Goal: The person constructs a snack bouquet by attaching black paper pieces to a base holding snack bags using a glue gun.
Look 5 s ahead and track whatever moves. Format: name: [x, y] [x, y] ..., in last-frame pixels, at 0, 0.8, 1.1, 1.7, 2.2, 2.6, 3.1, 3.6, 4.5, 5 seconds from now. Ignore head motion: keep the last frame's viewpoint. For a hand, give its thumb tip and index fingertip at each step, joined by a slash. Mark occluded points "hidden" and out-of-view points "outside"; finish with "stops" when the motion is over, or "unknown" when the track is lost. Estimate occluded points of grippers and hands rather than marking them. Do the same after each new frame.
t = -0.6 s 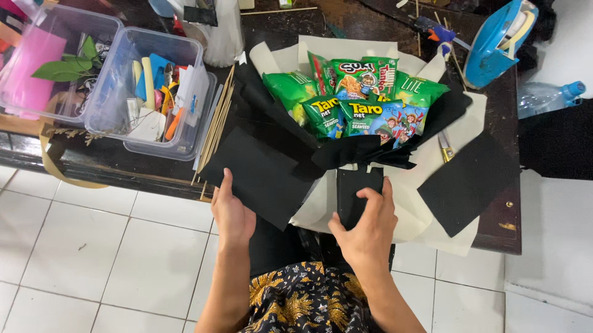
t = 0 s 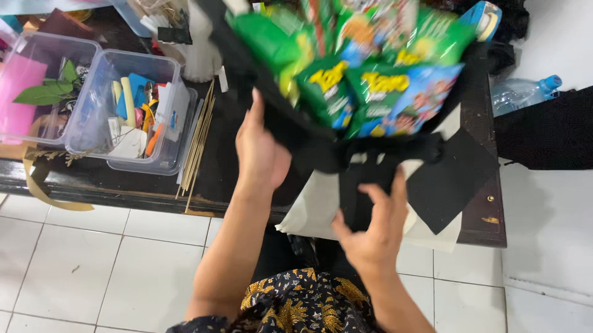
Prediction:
snack bouquet wrapped in black and cream paper: [361, 88] [314, 80] stops
black paper sheet: [287, 137] [269, 121] [271, 129] [260, 121] [256, 123] [260, 129] [262, 151] [259, 170] stops
blue tape dispenser: [482, 22] [482, 22] [482, 22] [481, 46] [476, 53] stops
blue hot glue gun: [413, 38] [413, 38] [413, 38] [413, 38] [417, 34] [425, 28] stops
left hand: [256, 95]/[270, 87] [248, 101]/[249, 105] [251, 108]/[245, 117] [252, 105]/[240, 122] [241, 115]/[242, 114] [245, 116]/[239, 123] [230, 141]/[229, 154] [218, 166]/[217, 170] [280, 182]/[264, 160] [275, 177]/[249, 153]
right hand: [340, 213]/[363, 191] [318, 182]/[330, 154] [432, 83]/[460, 76] [463, 68]/[497, 64] [411, 68]/[412, 71] [418, 57]/[438, 63] [375, 172]/[375, 170] [274, 216]/[273, 212] [287, 189]/[292, 195] [283, 193]/[287, 191]

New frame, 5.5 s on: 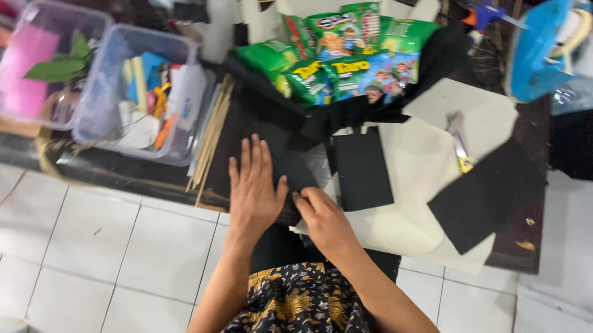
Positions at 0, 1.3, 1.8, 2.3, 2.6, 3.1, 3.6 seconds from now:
blue hot glue gun: [485, 16] outside [324, 167] [321, 183] [430, 134] [508, 72] [495, 80]
left hand: [285, 185]/[265, 148] [291, 195]/[265, 150] [296, 195]/[269, 145] [295, 197]/[269, 147] [301, 208]/[268, 146] [300, 210]/[268, 147] [294, 208]/[267, 145]
right hand: [300, 210]/[298, 205] outside [321, 182]/[339, 182] [318, 197]/[344, 194] [427, 150]/[413, 159] [511, 50]/[495, 67] [285, 199]/[276, 181]

